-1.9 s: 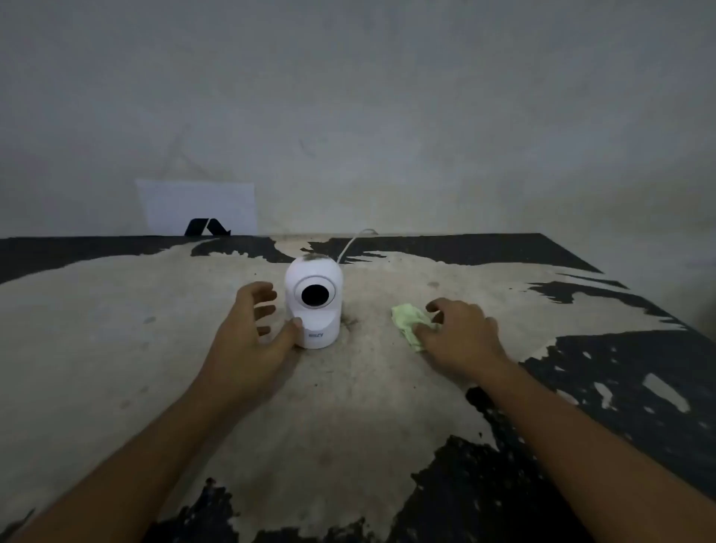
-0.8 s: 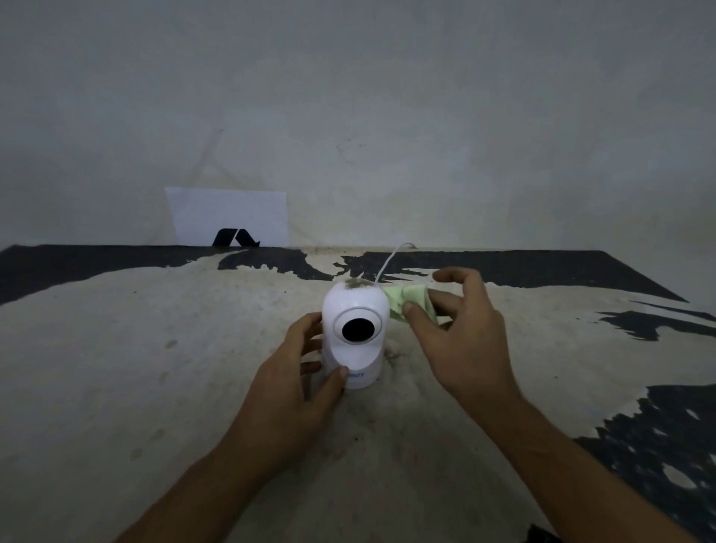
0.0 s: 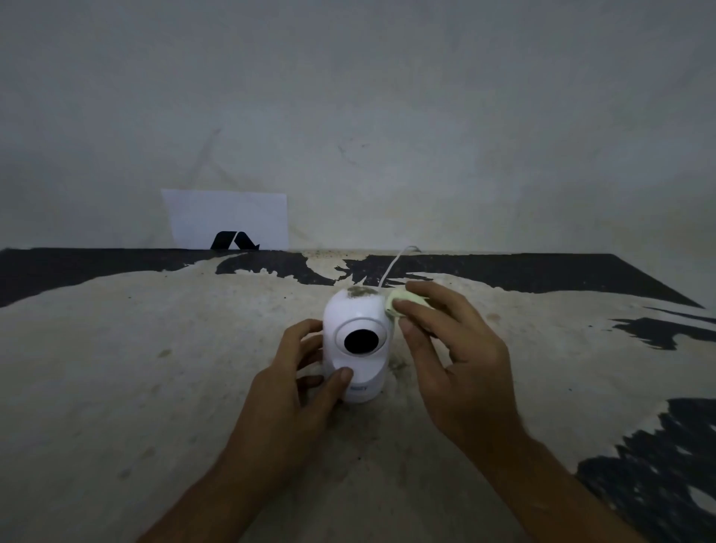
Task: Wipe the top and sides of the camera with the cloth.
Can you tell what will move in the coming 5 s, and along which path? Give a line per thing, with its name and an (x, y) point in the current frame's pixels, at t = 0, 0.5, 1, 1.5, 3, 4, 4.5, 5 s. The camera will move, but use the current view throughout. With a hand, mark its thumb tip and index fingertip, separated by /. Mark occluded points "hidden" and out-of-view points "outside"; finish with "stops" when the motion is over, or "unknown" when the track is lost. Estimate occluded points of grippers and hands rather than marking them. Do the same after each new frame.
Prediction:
light green cloth: (405, 302) (392, 307) (391, 302) (396, 290) (390, 384) (388, 285) stops
right hand: (408, 324)/(404, 297) (402, 324)/(393, 298) (403, 315)/(393, 291) (404, 313)/(394, 285) (379, 398)/(374, 383) (409, 304)/(386, 277) (401, 302)/(378, 276) (402, 303)/(381, 279)

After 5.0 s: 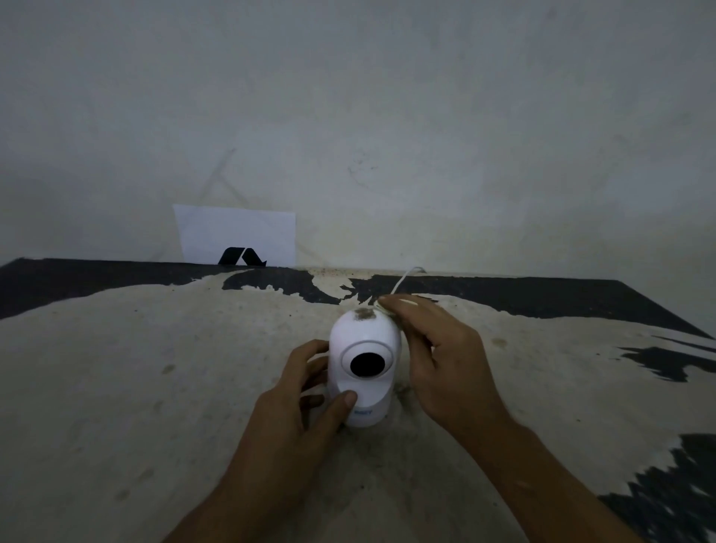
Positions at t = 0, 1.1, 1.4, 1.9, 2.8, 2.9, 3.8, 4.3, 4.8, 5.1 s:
light green cloth: (396, 305) (402, 312) (405, 324) (407, 340) (409, 323) (424, 322) (428, 326) (417, 326) (416, 338) (419, 382)
right hand: (409, 327)/(388, 301) (408, 320)/(406, 295) (409, 341)/(400, 311) (413, 346)/(396, 317) (418, 349)/(399, 311) (433, 343)/(415, 307) (425, 352)/(403, 317) (440, 343)/(415, 313) (414, 341)/(408, 320) (408, 381)/(408, 368)

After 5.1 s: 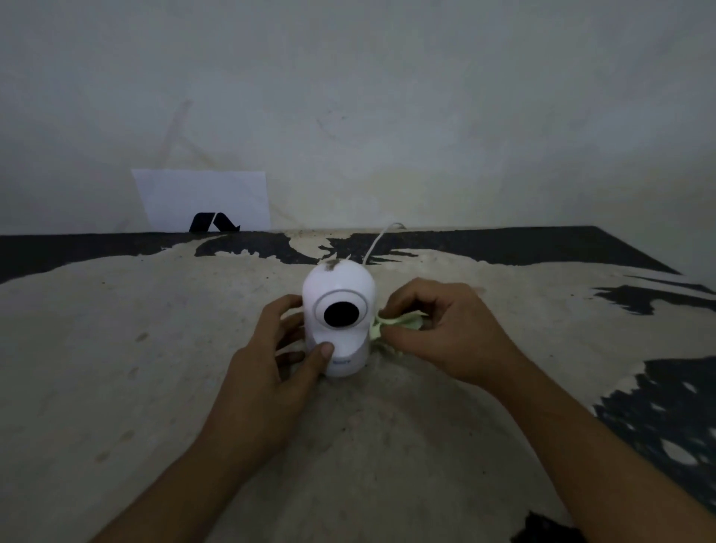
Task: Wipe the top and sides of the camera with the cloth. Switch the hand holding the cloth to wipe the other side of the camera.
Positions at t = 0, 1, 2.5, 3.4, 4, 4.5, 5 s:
light green cloth: (396, 328) (384, 277) (337, 292) (320, 311) (354, 293) (286, 305) (299, 283)
left hand: (338, 352)/(315, 293) (337, 347)/(316, 292) (332, 343)/(314, 292) (335, 340)/(312, 291) (322, 329)/(294, 285) (292, 314)/(275, 283) (307, 305)/(298, 266)
right hand: (385, 329)/(384, 316) (385, 281)/(376, 260) (347, 316)/(338, 285) (325, 327)/(316, 294) (365, 300)/(368, 274) (333, 329)/(325, 308) (342, 316)/(363, 263)

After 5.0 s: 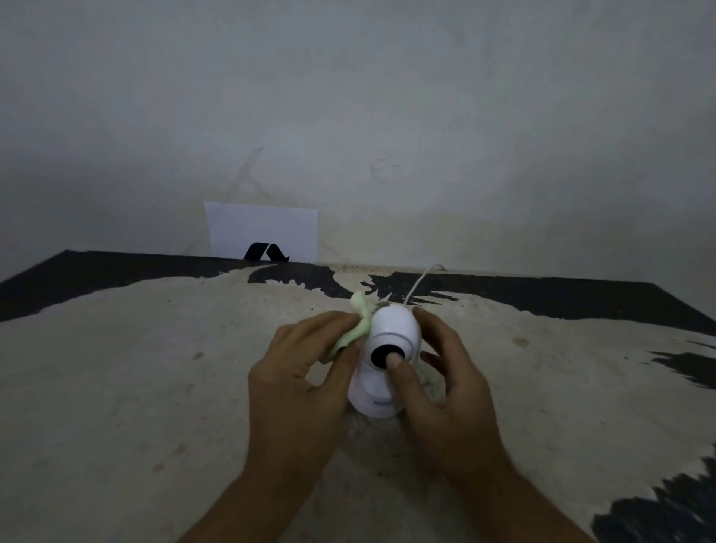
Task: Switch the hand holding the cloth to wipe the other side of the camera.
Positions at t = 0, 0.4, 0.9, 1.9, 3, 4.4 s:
light green cloth: (352, 325) (379, 315) (363, 311) (356, 312) (382, 299) (372, 302)
left hand: (358, 346)/(352, 308) (383, 356)/(383, 319) (361, 335)/(363, 306) (359, 320)/(364, 297) (378, 294)/(389, 292) (370, 332)/(375, 312)
right hand: (390, 360)/(411, 309) (382, 367)/(408, 315) stops

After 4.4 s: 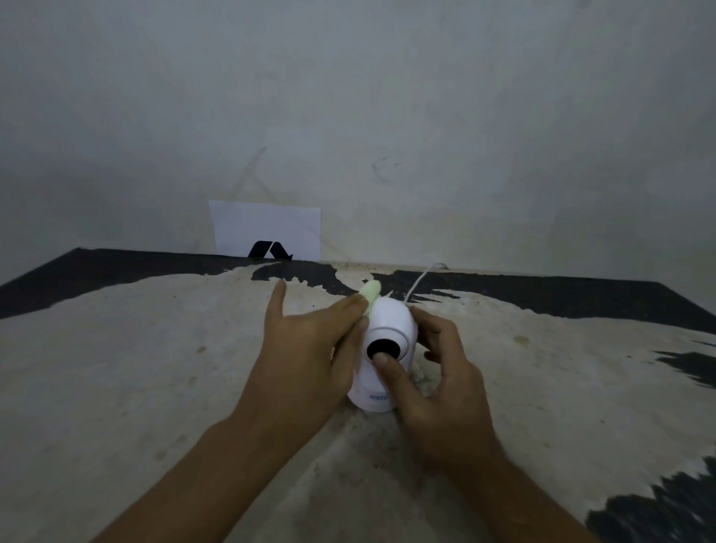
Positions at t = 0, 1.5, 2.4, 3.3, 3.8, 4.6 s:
light green cloth: (368, 297) (345, 321) (341, 325) (336, 359) (380, 392) (418, 441)
left hand: (365, 326)/(371, 307) (350, 362)/(356, 338) (346, 360)/(347, 322) (343, 372)/(353, 373) (385, 423)/(404, 391) (394, 417)/(414, 401)
right hand: (375, 359)/(404, 313) (377, 363)/(404, 315) (374, 363)/(404, 313) (375, 361)/(404, 315) (382, 359)/(406, 316) (462, 405)/(458, 341)

